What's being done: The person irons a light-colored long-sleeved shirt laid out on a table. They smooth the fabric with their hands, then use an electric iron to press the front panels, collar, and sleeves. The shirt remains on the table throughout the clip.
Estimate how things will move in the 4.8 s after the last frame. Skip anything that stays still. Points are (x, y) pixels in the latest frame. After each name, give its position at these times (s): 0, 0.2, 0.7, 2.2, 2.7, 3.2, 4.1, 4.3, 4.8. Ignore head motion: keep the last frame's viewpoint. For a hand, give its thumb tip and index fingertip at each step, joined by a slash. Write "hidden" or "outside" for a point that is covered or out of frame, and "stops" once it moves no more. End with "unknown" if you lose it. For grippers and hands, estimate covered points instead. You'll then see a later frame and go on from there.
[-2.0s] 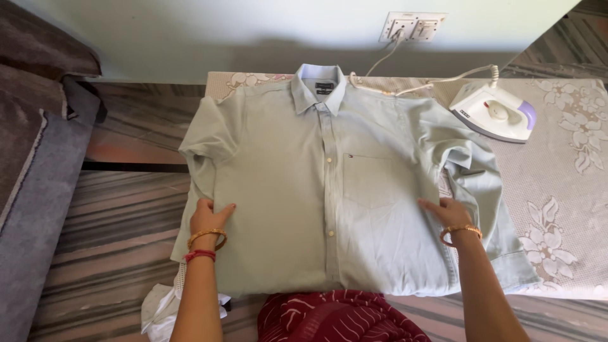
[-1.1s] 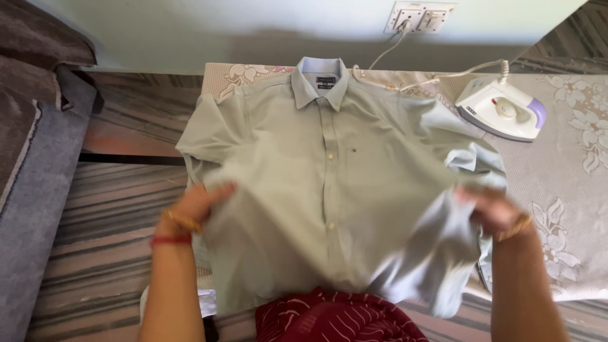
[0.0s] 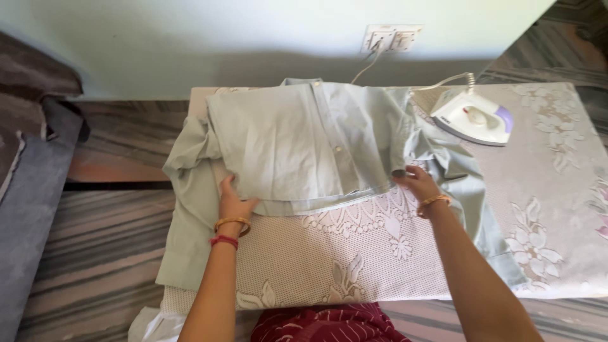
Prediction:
light green long-sleeved shirt: (318, 143) (318, 146) (321, 180) (324, 185) (318, 191) (318, 187) (320, 188) stops
left hand: (258, 196)/(232, 173) (239, 190)/(224, 183) (219, 249)/(209, 242) (225, 192)/(204, 185) (218, 188)/(201, 187) (226, 203)/(208, 193) (338, 272)/(345, 261) (338, 272)/(343, 263) (338, 279)/(344, 261)
right hand: (397, 178)/(402, 169) (411, 178)/(407, 176) (433, 245)/(438, 236) (371, 223)/(376, 221) (374, 225)/(380, 223) (388, 220)/(389, 218) (433, 223)/(446, 221) (434, 232)/(443, 226) (440, 229)/(446, 221)

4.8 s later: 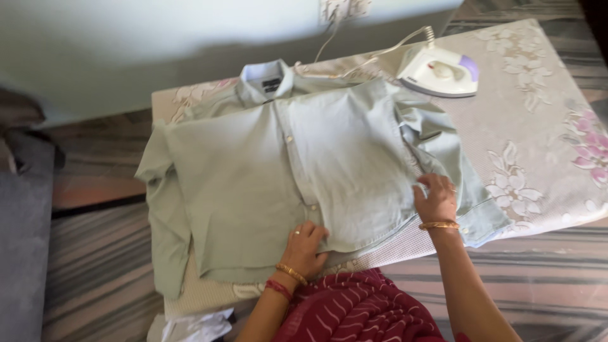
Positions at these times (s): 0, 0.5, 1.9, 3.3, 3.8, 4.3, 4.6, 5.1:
left hand: (323, 253)/(326, 235) (313, 240)/(306, 226) (303, 245)/(306, 243) (289, 223)/(285, 210) (205, 262)/(193, 243) (201, 241)/(191, 246) (184, 247)/(185, 248) (185, 249)/(183, 255)
right hand: (414, 188)/(419, 180) (325, 246)/(316, 225) (321, 256)/(321, 246) (413, 191)/(418, 184) (316, 199)/(316, 177) (313, 194)/(314, 176) stops

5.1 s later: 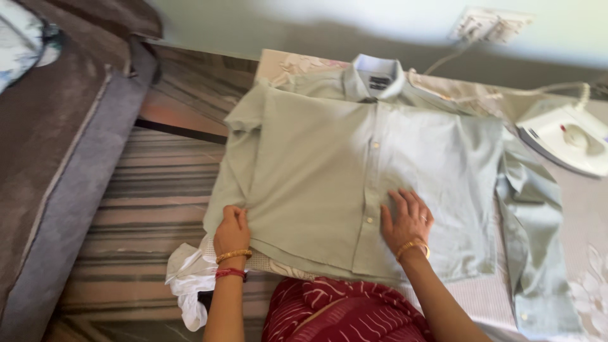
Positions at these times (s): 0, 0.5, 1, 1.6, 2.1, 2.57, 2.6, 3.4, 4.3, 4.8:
left hand: (242, 210)/(237, 213) (260, 188)/(243, 177) (315, 197)/(310, 176) (319, 167)/(315, 145) (338, 185)/(335, 175) (370, 207)/(363, 200) (372, 206)/(364, 199) (375, 240)/(362, 237) (367, 276)/(367, 239) (385, 239)/(382, 205)
right hand: (382, 209)/(392, 192) (383, 212)/(393, 195) (383, 214)/(394, 197) (385, 213)/(395, 197) (390, 214)/(400, 198) (388, 232)/(398, 213) (387, 235)/(398, 216) (380, 264)/(394, 235) (435, 243)/(457, 223) (386, 218)/(398, 192)

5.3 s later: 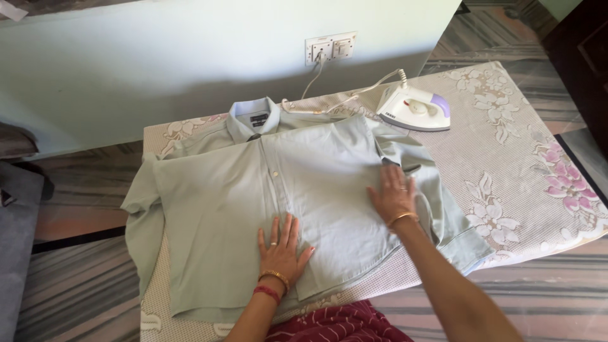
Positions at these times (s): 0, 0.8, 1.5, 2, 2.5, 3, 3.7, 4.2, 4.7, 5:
left hand: (311, 249)/(295, 220) (311, 248)/(296, 218) (307, 245)/(290, 220) (291, 237)/(284, 216) (189, 248)/(168, 232) (226, 246)/(201, 226) (227, 242)/(204, 223) (290, 250)/(273, 226) (267, 268)/(248, 244) (254, 263)/(231, 246)
right hand: (368, 188)/(384, 166) (328, 175)/(339, 148) (312, 225)/(315, 194) (301, 228)/(306, 199) (299, 225)/(304, 199) (303, 228)/(306, 203) (304, 224)/(309, 200) (293, 243)/(301, 208) (330, 247)/(333, 216) (372, 230)/(374, 204)

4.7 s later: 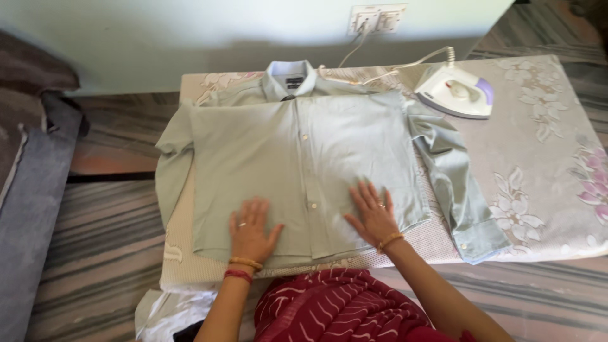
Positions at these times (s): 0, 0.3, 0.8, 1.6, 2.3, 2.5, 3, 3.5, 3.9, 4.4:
white and purple electric iron: (455, 91) (455, 91) (455, 91) (453, 94) (354, 195) (339, 162) (336, 193) (340, 202) (332, 165) (400, 162)
left hand: (281, 226)/(265, 201) (269, 221)/(249, 201) (360, 185)/(347, 158) (361, 180)/(347, 156) (289, 196)/(271, 176) (285, 199)/(267, 177) (283, 198)/(268, 179) (282, 197)/(269, 180) (283, 199)/(271, 181) (283, 200)/(272, 184)
right hand: (344, 216)/(351, 187) (388, 205)/(394, 180) (398, 175)/(404, 166) (458, 86)/(469, 80) (347, 191)/(358, 185) (332, 155)/(341, 155) (332, 191)/(339, 189) (337, 199)/(342, 198) (325, 159)/(333, 160) (398, 155)/(405, 153)

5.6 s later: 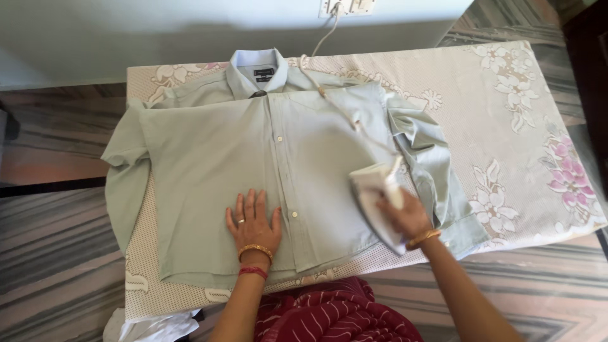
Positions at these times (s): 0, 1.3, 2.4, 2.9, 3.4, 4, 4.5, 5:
white and purple electric iron: (381, 201) (380, 170) (318, 192) (294, 177) (294, 178) (292, 187) (288, 184) (293, 175)
left hand: (276, 211)/(262, 193) (275, 210)/(263, 193) (268, 209)/(256, 192) (231, 203)/(214, 187) (211, 202)/(190, 188) (206, 204)/(189, 190) stops
right hand: (379, 199)/(381, 194) (378, 163)/(386, 160) (311, 187)/(318, 186) (291, 171)/(294, 168) (292, 179)/(297, 175) (291, 189)/(293, 183) (288, 187)/(290, 181) (287, 168)/(291, 168)

